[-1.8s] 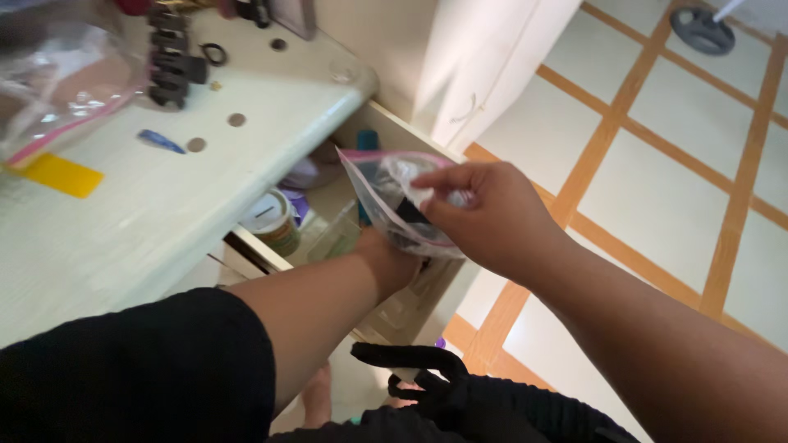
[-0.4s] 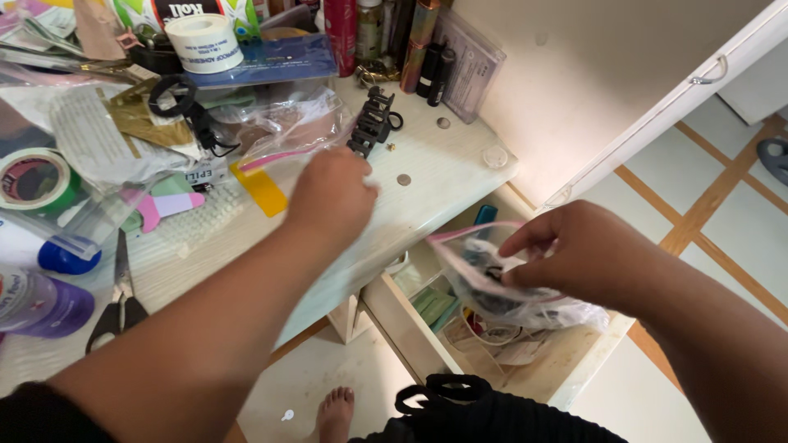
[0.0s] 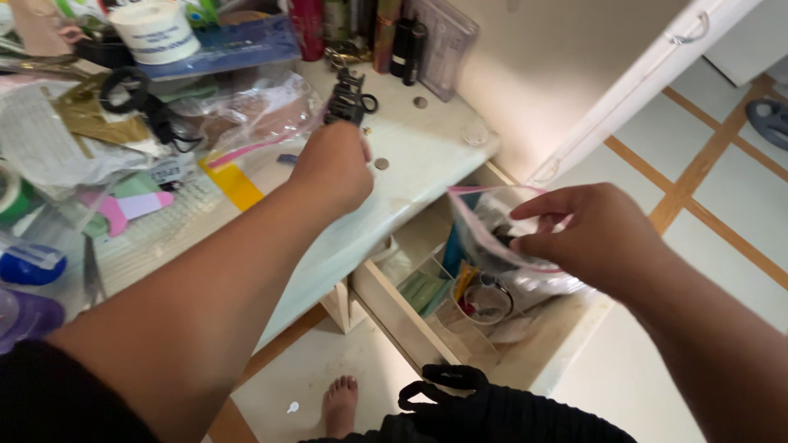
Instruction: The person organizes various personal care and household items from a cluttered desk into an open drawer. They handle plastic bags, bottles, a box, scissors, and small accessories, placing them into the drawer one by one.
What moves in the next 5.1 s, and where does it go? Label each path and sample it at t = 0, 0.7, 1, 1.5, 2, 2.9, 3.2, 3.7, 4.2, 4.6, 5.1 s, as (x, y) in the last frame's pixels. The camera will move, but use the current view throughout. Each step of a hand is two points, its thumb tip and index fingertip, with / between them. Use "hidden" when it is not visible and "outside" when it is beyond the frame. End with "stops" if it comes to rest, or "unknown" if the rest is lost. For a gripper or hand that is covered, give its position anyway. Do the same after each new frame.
pink-zip bag of black hair accessories: (505, 240) (563, 245) (602, 213) (592, 219) (571, 226) (523, 243) (501, 243) (430, 286) (402, 233) (320, 196) (364, 190)
small clear round container: (477, 134) (477, 134) (477, 134) (477, 134) (499, 133) hidden hidden hidden hidden hidden hidden
blue SMAC card packet: (222, 52) (222, 52) (222, 52) (222, 52) (222, 52) (222, 52) (222, 52) (222, 52) (222, 52) (222, 52) outside
left hand: (369, 174)/(360, 165) (372, 158)/(366, 146) (445, 214)/(447, 204) (461, 267)/(459, 262) (473, 139)/(493, 118) (475, 280)/(475, 284) (394, 239)/(391, 243) (319, 178)/(339, 157) (246, 127)/(244, 119) (180, 81)/(181, 17) outside
right hand: (517, 248)/(520, 222) (580, 255)/(582, 228) (622, 224)/(634, 190) (611, 242)/(616, 210) (592, 252)/(592, 218) (555, 266)/(548, 227) (521, 255)/(522, 229) (450, 298)/(441, 253) (421, 238)/(427, 199) (326, 212)/(336, 163) (367, 180)/(374, 146)

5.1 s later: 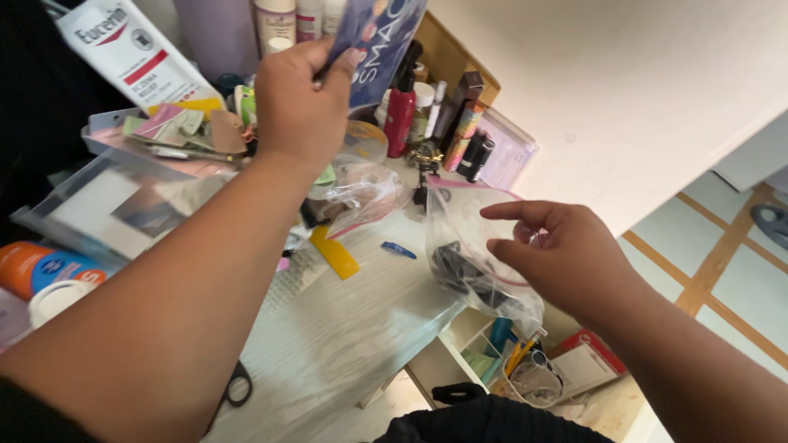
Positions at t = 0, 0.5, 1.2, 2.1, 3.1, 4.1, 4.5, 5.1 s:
pink-zip bag of black hair accessories: (478, 252) (499, 251) (711, 267) (732, 337) (707, 317) (554, 301) (492, 316) (506, 294)
blue SMAC card packet: (379, 43) (399, 96) (558, 221) (582, 275) hidden hidden hidden hidden
pink-zip bag of beige tape rolls: (363, 194) (363, 194) (363, 194) (363, 194) (363, 194) (363, 194) (363, 194) (350, 149)
left hand: (347, 65)/(349, 58) (382, 114)/(381, 89) (550, 184)/(547, 207) (564, 265)/(545, 256) (558, 307)/(549, 300) (492, 284)/(491, 281) (352, 235)/(361, 223) (325, 92)/(319, 98)
right hand: (486, 246)/(484, 219) (521, 243)/(519, 235) (748, 275)/(775, 239) (765, 359)/(787, 325) (725, 347)/(739, 313) (621, 333)/(591, 303) (535, 340)/(507, 278) (518, 295)/(521, 233)

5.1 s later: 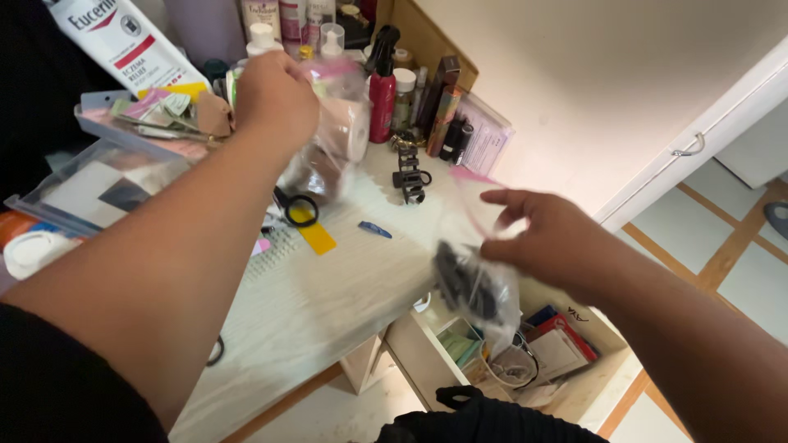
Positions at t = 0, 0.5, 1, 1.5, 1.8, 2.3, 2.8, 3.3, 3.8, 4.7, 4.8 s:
pink-zip bag of black hair accessories: (478, 265) (456, 147) (484, 195) (466, 179) stops
pink-zip bag of beige tape rolls: (330, 129) (344, 84) (423, 135) (581, 290) (562, 323) (536, 305) (478, 266) (493, 255) (475, 272) (465, 294) (465, 294)
teal comb: (543, 260) (543, 260) (543, 260) (543, 260) (543, 260) (543, 260) (543, 260) (549, 279) (539, 272) (504, 309) (504, 309)
left hand: (305, 76)/(300, 81) outside/(308, 5) (356, 9)/(370, 30) (528, 212)/(524, 197) (532, 288)/(521, 283) (541, 369)/(494, 280) (499, 272)/(477, 273) (494, 266)/(468, 243) (467, 281)/(453, 269) (490, 262)/(475, 265) (458, 252)/(441, 250)
right hand: (473, 252)/(482, 200) (451, 190)/(452, 137) (492, 139)/(468, 121) (606, 271)/(581, 259) (573, 293)/(549, 274) (523, 267)/(500, 280) (501, 245)/(494, 243) (525, 291)/(527, 272) (526, 279)/(526, 269) (528, 305)/(522, 236) (516, 302)/(512, 234)

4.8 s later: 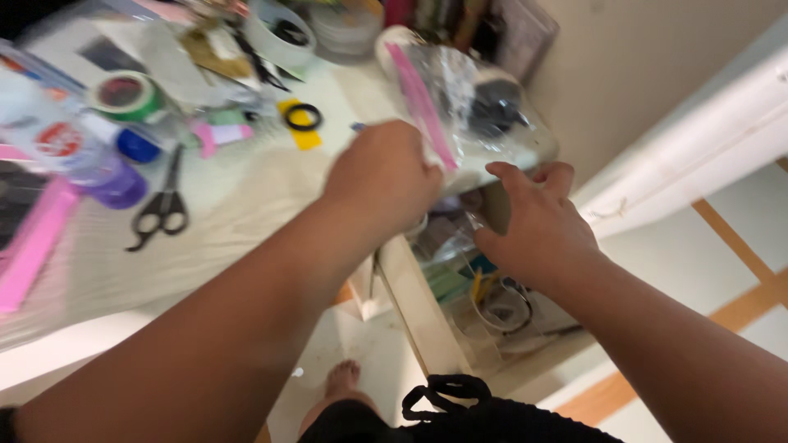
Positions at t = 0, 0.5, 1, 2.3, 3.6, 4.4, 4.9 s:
bunch of white, gold and black packets: (197, 62) (195, 44) outside (455, 159) (555, 188) (549, 179) (481, 207)
left hand: (428, 171)/(412, 168) (210, 111)/(208, 65) (207, 13)/(215, 6) (440, 136)/(422, 138) (544, 183)/(551, 177) (520, 177)/(523, 179) (459, 233)/(465, 201)
right hand: (485, 239)/(500, 167) (419, 188)/(439, 128) (324, 63)/(340, 46) (487, 146)/(476, 140) (574, 208)/(607, 174) (475, 302)/(474, 283) (496, 289)/(491, 272)

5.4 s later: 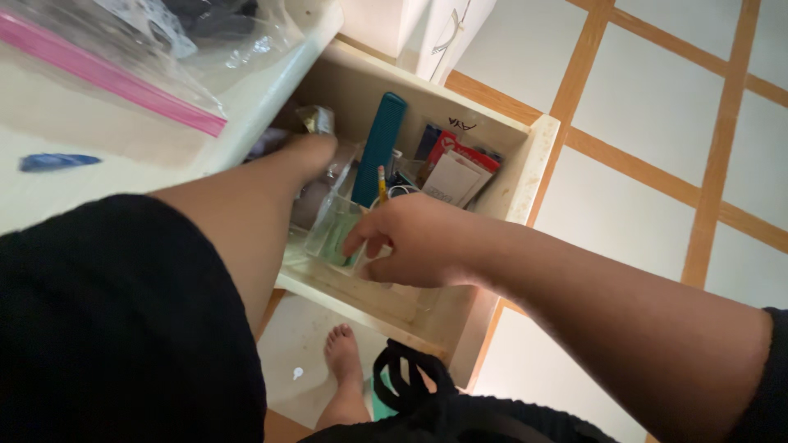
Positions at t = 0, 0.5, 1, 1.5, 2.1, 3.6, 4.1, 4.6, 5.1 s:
bunch of white, gold and black packets: (315, 123) (331, 131) hidden hidden hidden hidden hidden hidden hidden
thick black hair tie: outside outside outside outside outside (369, 285) hidden hidden hidden
black-handled scissors: hidden hidden hidden outside outside outside outside outside (162, 255)
left hand: (332, 169)/(310, 133) (348, 180)/(329, 148) (352, 160)/(331, 136) (104, 246)/(112, 248) (4, 347)/outside (257, 231)/(259, 212) outside outside outside
right hand: (370, 277)/(351, 255) (367, 217)/(352, 203) (331, 259)/(335, 249) (84, 221)/(164, 259) (23, 254)/outside (389, 294)/(407, 272) (0, 431)/(17, 394) outside (111, 312)/(132, 261)

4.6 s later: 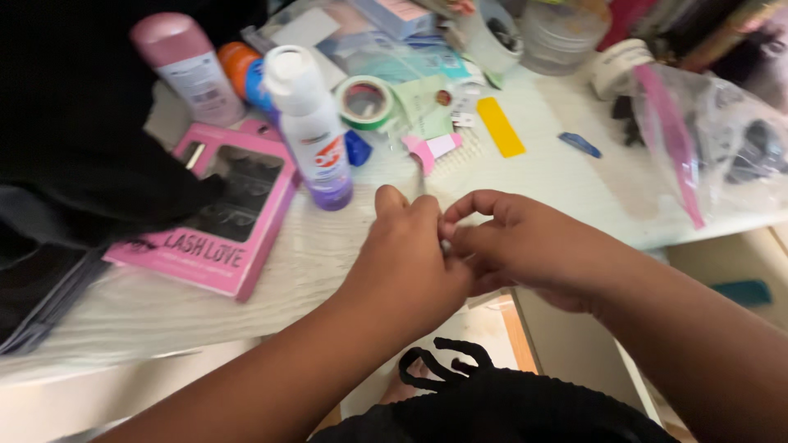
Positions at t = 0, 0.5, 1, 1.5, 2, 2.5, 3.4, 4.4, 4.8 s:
black-handled scissors: (431, 228) (615, 238) (567, 188) stops
pink and white plastic applicator: (432, 148) (475, 147) (525, 145) (664, 123) (764, 163) outside (679, 339) hidden hidden
light green sachet: (422, 111) (422, 111) (422, 111) (422, 111) (422, 111) (422, 111) (422, 111) (454, 148) (516, 154)
left hand: (458, 261)/(436, 228) (459, 192)/(462, 157) (516, 129)/(514, 123) (614, 97)/(611, 96) (682, 168)/(710, 163) (755, 277)/(769, 263) (688, 285)/(682, 287) (456, 188)/(468, 157) (480, 159)/(496, 130)
right hand: (444, 233)/(441, 238) (594, 247)/(605, 229) (574, 229)/(583, 170) (681, 142)/(647, 155) (755, 169)/(749, 147) outside (673, 334)/(685, 344) (559, 265)/(551, 259) (558, 212)/(545, 201)

